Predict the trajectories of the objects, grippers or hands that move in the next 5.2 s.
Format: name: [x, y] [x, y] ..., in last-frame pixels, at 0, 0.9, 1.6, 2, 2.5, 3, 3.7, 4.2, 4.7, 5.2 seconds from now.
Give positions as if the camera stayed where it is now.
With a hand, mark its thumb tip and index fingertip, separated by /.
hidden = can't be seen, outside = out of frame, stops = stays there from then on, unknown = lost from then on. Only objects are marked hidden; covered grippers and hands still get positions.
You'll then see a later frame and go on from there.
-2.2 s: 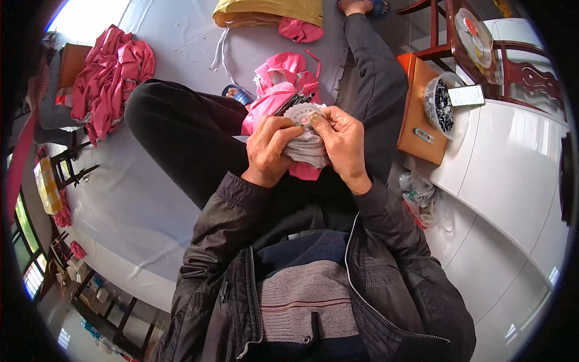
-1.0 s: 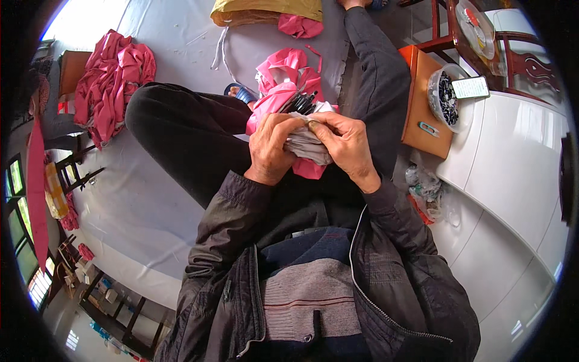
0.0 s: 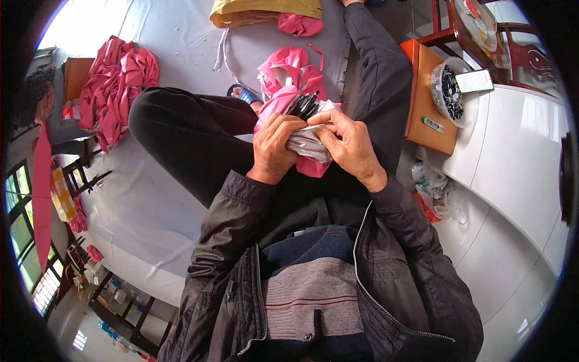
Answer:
pink folding umbrella with silver lining: [299, 129] [301, 130] [299, 136] [299, 146] [298, 143] [294, 116] [305, 111] [309, 109] [314, 104] [314, 118]
left hand: [301, 136]/[303, 123] [306, 140]/[303, 123] [298, 188]/[306, 162] [308, 210]/[323, 183] [313, 208]/[331, 181] [279, 167]/[284, 156] [298, 174]/[298, 163] [302, 166]/[311, 150] [304, 167]/[303, 162] [300, 184]/[303, 173]
right hand: [317, 129]/[316, 121] [323, 134]/[315, 127] [314, 74]/[312, 80] [299, 87]/[299, 91] [297, 80]/[303, 82] [319, 53]/[310, 55] [351, 48]/[336, 49] [355, 49]/[343, 50] [361, 48]/[349, 48] [360, 67]/[348, 66]

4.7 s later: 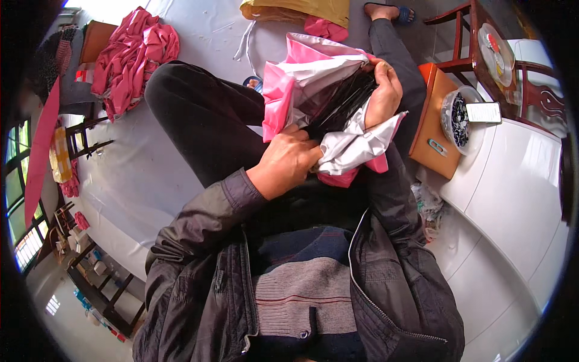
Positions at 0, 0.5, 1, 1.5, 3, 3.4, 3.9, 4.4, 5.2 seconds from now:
pink folding umbrella with silver lining: [330, 107] [327, 120] [323, 121] [321, 120] [312, 110] [312, 109] [308, 108] stops
left hand: [310, 165]/[310, 160] [304, 181]/[309, 170] [302, 187]/[304, 177] [298, 191]/[295, 179] [286, 172]/[284, 164] [291, 165]/[288, 157] [291, 151]/[289, 145] [295, 158]/[297, 146] [300, 158]/[292, 139]
right hand: [382, 62]/[372, 60] [377, 80]/[366, 77] [371, 81]/[355, 79] [367, 81]/[350, 83] [359, 80]/[349, 82] [357, 69]/[344, 69] [339, 56]/[331, 61] [337, 56]/[327, 58] [323, 54]/[315, 61]

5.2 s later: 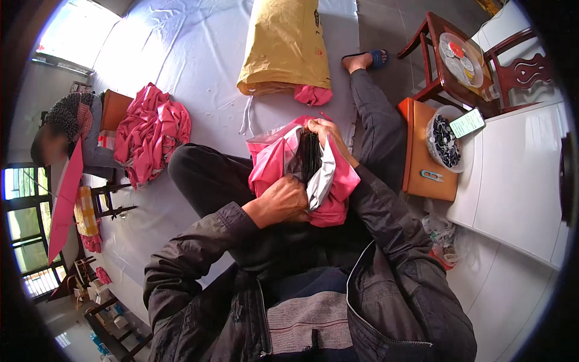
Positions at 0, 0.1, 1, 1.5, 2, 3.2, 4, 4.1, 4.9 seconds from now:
pink folding umbrella with silver lining: [304, 168] [304, 169] [304, 169] [300, 158] [292, 159] stops
left hand: [304, 216]/[295, 200] [305, 216]/[295, 201] [310, 216]/[299, 201] [310, 180]/[298, 167] [288, 153]/[285, 143] [292, 153]/[286, 138] [291, 151]/[286, 141] [290, 151]/[285, 139] [302, 167]/[294, 145]
right hand: [309, 121]/[305, 129] [307, 121]/[303, 129] [300, 127]/[300, 134] [352, 105]/[346, 106] [299, 153]/[297, 137] [313, 146]/[304, 131] [299, 157]/[289, 141] [300, 158]/[290, 143] [304, 160]/[303, 152]

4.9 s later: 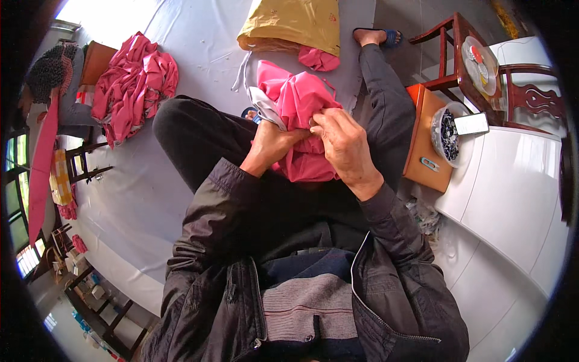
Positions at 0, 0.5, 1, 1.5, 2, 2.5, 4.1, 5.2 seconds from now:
right hand: [317, 128]/[318, 118] [314, 131]/[324, 129] [313, 129]/[326, 136] [320, 121]/[333, 135] [317, 133]/[331, 130] [323, 126]/[323, 144] [315, 131]/[325, 129] [319, 127]/[330, 128]

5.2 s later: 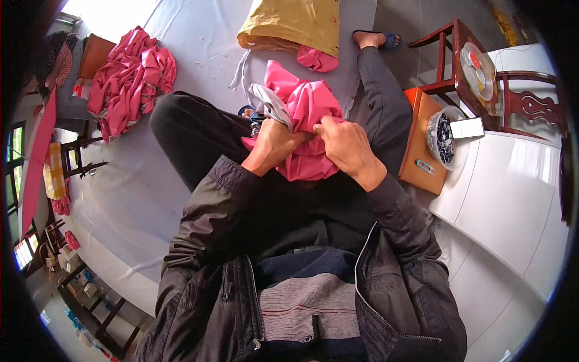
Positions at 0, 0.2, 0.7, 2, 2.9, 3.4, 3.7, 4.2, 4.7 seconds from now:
right hand: [316, 126]/[327, 128] [316, 127]/[326, 134] [315, 128]/[326, 129] [318, 137]/[333, 138] [318, 140]/[327, 157] [318, 136]/[322, 155] [321, 130]/[321, 146] [305, 130]/[316, 121] [330, 121]/[338, 115]

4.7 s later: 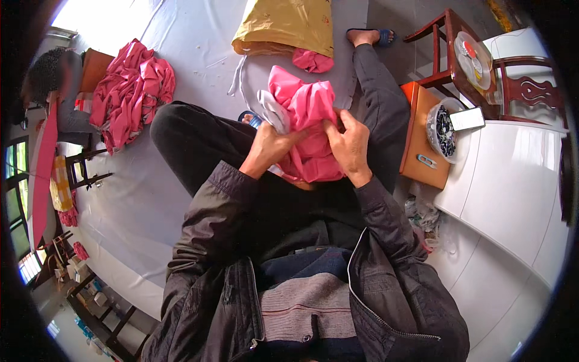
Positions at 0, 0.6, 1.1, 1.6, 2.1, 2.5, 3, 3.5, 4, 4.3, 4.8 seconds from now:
pink folding umbrella with silver lining: [303, 125] [320, 111] [318, 115] [320, 123] [321, 116] [318, 129] [313, 129] [316, 134] [321, 133] [246, 44] [162, 128]
left hand: [303, 132]/[296, 122] [250, 107]/[254, 103] [244, 105]/[263, 98] [270, 123]/[272, 119] [239, 99]/[247, 99] [285, 104]/[280, 90] [272, 104]/[273, 98] [287, 120]/[275, 90] [314, 152]/[298, 137] [235, 77]/[214, 68] [174, 143]/[162, 142]
right hand: [326, 121]/[334, 115] [379, 109]/[384, 95] [386, 110]/[385, 100] [379, 111]/[376, 103] [392, 112]/[391, 102] [368, 116]/[367, 103] [351, 122]/[352, 105] [357, 125]/[355, 104] [368, 108]/[372, 85] [403, 97]/[410, 78] [362, 129]/[356, 126]

